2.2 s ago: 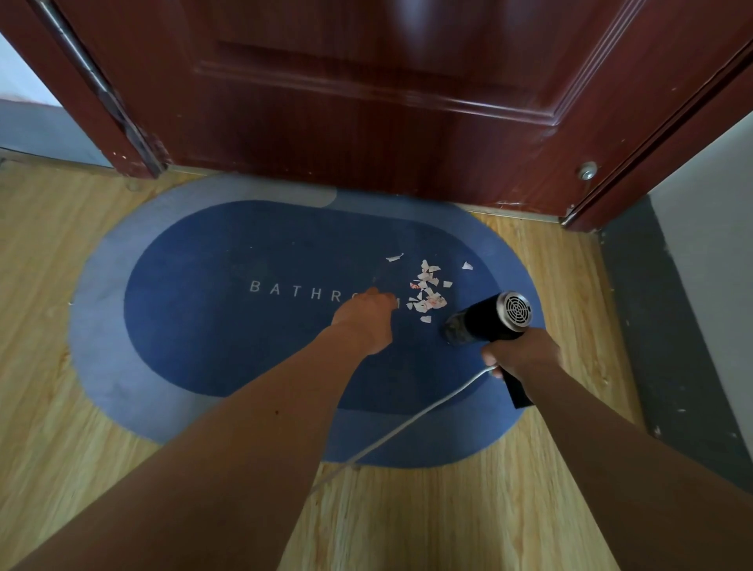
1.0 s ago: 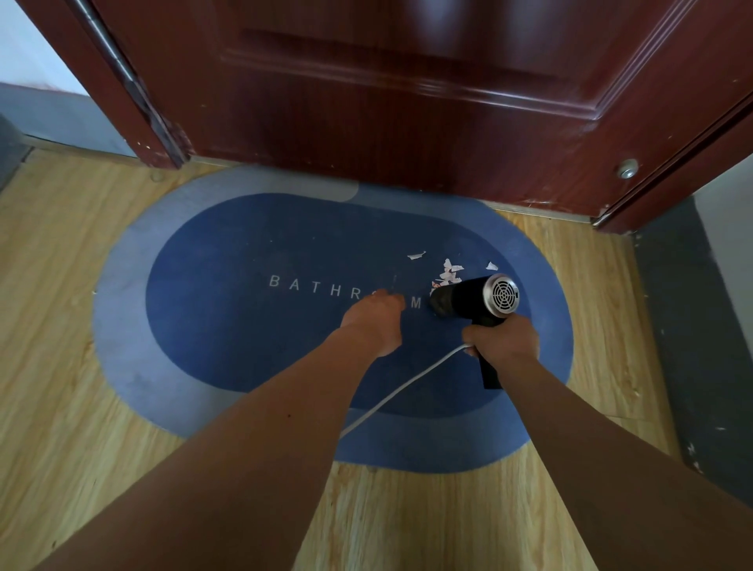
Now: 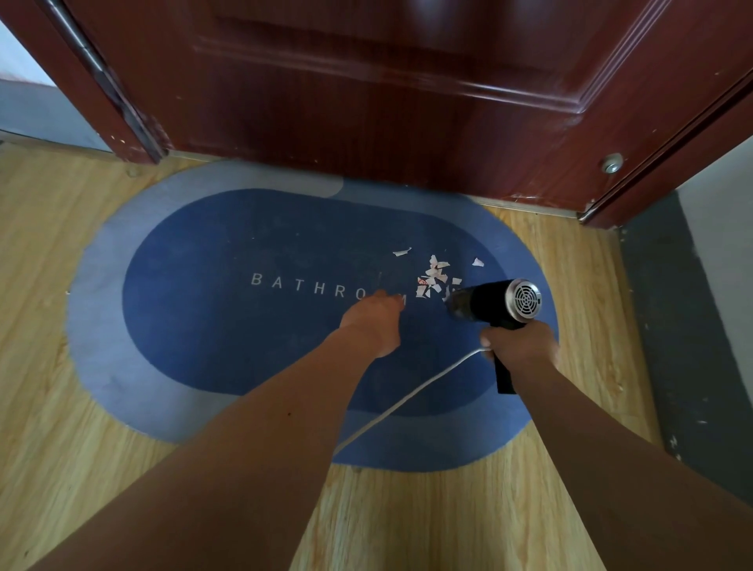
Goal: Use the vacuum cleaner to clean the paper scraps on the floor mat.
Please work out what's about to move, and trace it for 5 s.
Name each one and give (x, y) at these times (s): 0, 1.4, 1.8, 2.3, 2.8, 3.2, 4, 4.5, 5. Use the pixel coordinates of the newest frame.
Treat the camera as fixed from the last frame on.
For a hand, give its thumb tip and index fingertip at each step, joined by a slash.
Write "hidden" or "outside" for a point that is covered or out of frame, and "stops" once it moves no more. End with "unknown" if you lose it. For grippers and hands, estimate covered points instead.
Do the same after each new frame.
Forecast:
black handheld vacuum cleaner: (498, 306) (470, 289) (456, 287) (452, 275) (460, 285) (533, 306) (540, 321) (524, 315) (505, 289)
white charging cable with adapter: (408, 397) (396, 373) (391, 369) (397, 338) (395, 374) (431, 390) (443, 415) (435, 397) (423, 374)
left hand: (382, 329)/(396, 304) (384, 325)/(397, 296) (379, 322)/(390, 294) (375, 323)/(386, 293) (373, 320)/(383, 292) (406, 325)/(417, 293) (409, 331)/(423, 302) (409, 334)/(422, 301) (401, 326)/(411, 281)
right hand: (485, 341)/(493, 338) (459, 326)/(465, 324) (447, 320)/(453, 317) (434, 304)/(443, 306) (454, 325)/(458, 327) (511, 344)/(516, 344) (531, 353)/(539, 353) (510, 347)/(517, 348) (490, 318)/(501, 317)

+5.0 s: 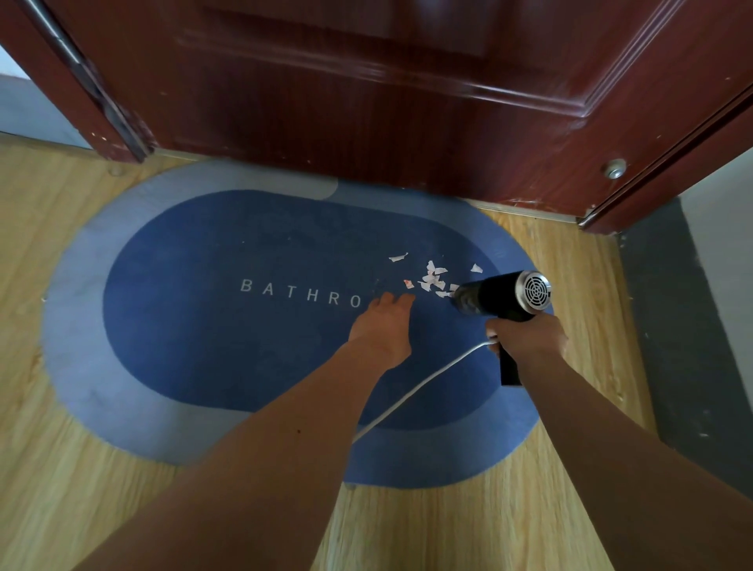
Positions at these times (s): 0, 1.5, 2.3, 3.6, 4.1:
black handheld vacuum cleaner: (506, 298) (466, 272) (493, 286) (445, 258) (430, 245)
white charging cable with adapter: (420, 386) (420, 340) (419, 368) (412, 318) (400, 302)
left hand: (397, 336)/(408, 289) (393, 336)/(403, 292) (393, 334)/(404, 291) (380, 332)/(385, 292) (368, 312)/(370, 272)
right hand: (490, 328)/(501, 327) (452, 301)/(462, 298) (481, 317)/(488, 316) (432, 286)/(441, 290) (417, 275)/(424, 280)

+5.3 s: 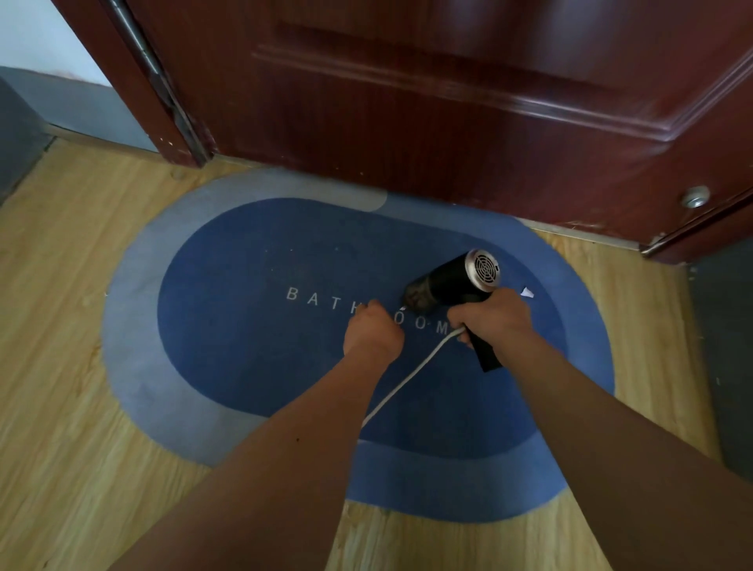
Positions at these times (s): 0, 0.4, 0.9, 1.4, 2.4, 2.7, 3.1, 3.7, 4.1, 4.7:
black handheld vacuum cleaner: (458, 284) (505, 303) (562, 311) (534, 284) (600, 299) (614, 309) (565, 275) (537, 272) (547, 286) (527, 270)
white charging cable with adapter: (411, 376) (431, 410) (460, 405) (451, 372) (474, 395) (490, 401) (474, 370) (467, 374) (460, 388) (443, 349)
left hand: (385, 326)/(377, 307) (393, 327)/(390, 311) (426, 342)/(430, 318) (418, 343)/(421, 319) (435, 339)/(436, 314) (459, 339)/(464, 311) (444, 338)/(448, 307) (436, 334)/(439, 306) (428, 334)/(433, 302) (410, 332)/(411, 303)
right hand: (457, 326)/(461, 327) (508, 340)/(510, 340) (544, 342)/(554, 343) (518, 314)/(530, 313) (570, 323)/(581, 328) (581, 334)/(597, 341) (545, 304)/(565, 303) (527, 303)/(544, 300) (536, 318)/(548, 315) (502, 306)/(508, 307)

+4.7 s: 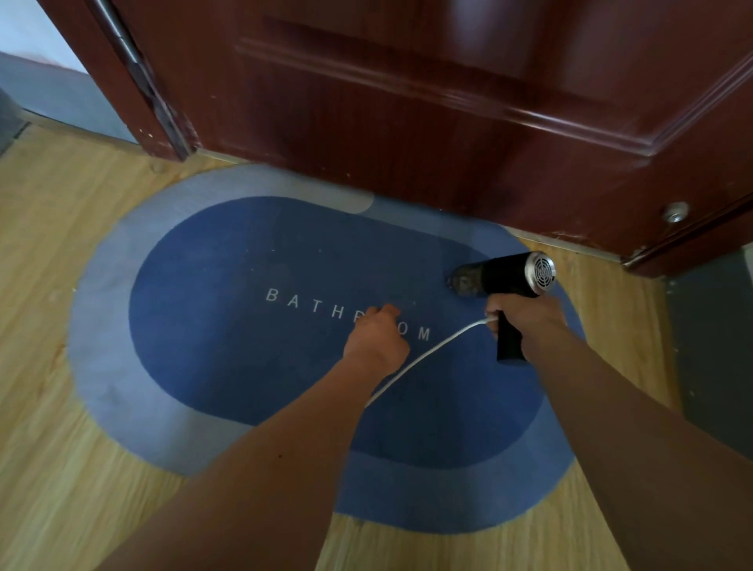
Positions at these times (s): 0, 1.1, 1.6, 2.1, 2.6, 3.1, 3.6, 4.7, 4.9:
black handheld vacuum cleaner: (509, 279) (383, 248) (301, 224) (234, 235) (211, 243) (305, 238) (292, 226) (259, 251) (341, 245)
white charging cable with adapter: (424, 356) (332, 360) (272, 326) (221, 336) (196, 356) (258, 376) (245, 354) (214, 384) (271, 386)
left hand: (391, 338)/(393, 309) (302, 317)/(303, 282) (241, 309)/(234, 274) (189, 311)/(182, 273) (159, 317)/(147, 277) (184, 311)/(176, 272) (189, 318)/(182, 279) (161, 316)/(152, 276) (192, 316)/(189, 278)
right hand: (484, 315)/(490, 316) (380, 283)/(390, 280) (302, 257)/(310, 249) (237, 268)/(254, 256) (218, 275)/(236, 259) (309, 272)/(319, 270) (292, 260)/(304, 256) (265, 284)/(274, 279) (337, 276)/(354, 280)

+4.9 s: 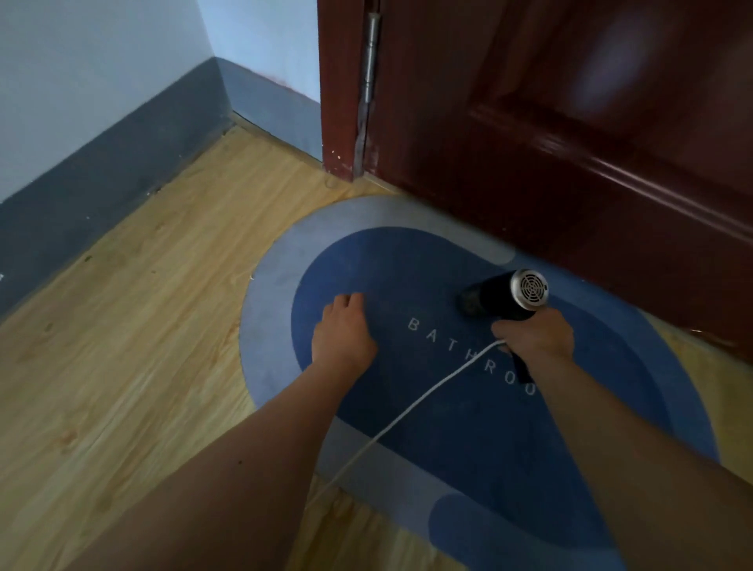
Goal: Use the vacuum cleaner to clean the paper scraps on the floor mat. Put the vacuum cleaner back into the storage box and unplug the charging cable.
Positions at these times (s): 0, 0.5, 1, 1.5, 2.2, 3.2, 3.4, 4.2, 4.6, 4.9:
black handheld vacuum cleaner: (504, 299) (557, 337) (597, 343) (592, 323) outside hidden hidden hidden hidden hidden
white charging cable with adapter: (406, 412) (459, 366) (488, 364) (471, 357) (544, 249) hidden hidden hidden hidden hidden
left hand: (361, 332)/(360, 294) (423, 340)/(419, 300) (446, 332)/(445, 287) (446, 326)/(444, 291) (474, 146)/(482, 152) unknown
right hand: (495, 327)/(507, 334) (528, 358)/(530, 360) (557, 372)/(554, 364) (555, 341)/(551, 350) outside/(706, 195) unknown

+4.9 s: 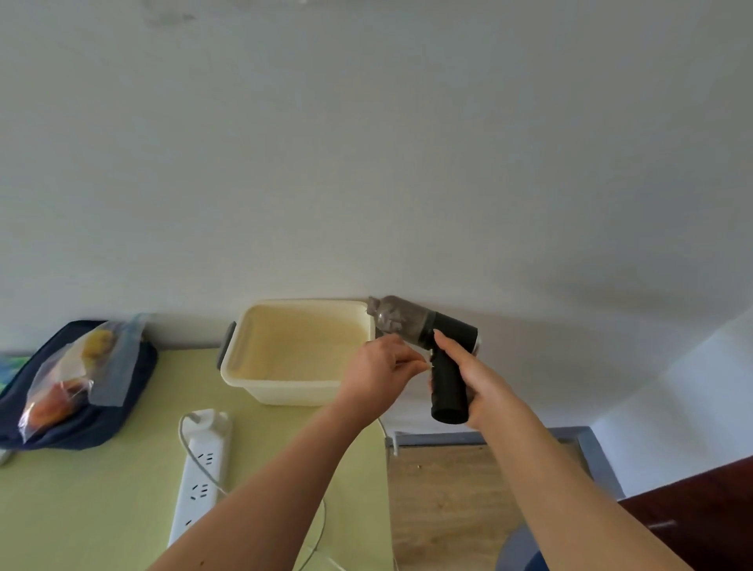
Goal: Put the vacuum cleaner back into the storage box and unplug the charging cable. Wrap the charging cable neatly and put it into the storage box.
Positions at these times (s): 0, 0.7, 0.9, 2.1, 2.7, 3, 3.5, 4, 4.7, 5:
black handheld vacuum cleaner: (439, 336) (364, 317) (331, 322) (307, 354) stops
white charging cable with adapter: (386, 438) (344, 404) (331, 398) (282, 468) (253, 523) (247, 515) (229, 498) (225, 518) (315, 492) (369, 500)
left hand: (424, 357)/(423, 360) (283, 318)/(282, 330) (270, 328)/(267, 339) (267, 345)/(262, 358) (200, 361)/(209, 366) (187, 458)/(197, 420) (211, 459)/(207, 416) (212, 462)/(207, 415) (374, 399)/(378, 373) (416, 380)/(415, 361)
right hand: (430, 338)/(427, 363) (355, 324)/(372, 331) (321, 327)/(337, 334) (315, 328)/(303, 328) (251, 378)/(255, 385) (214, 418)/(216, 405) (201, 427)/(212, 414) (204, 435)/(220, 414) (369, 403)/(385, 379) (447, 400)/(453, 376)

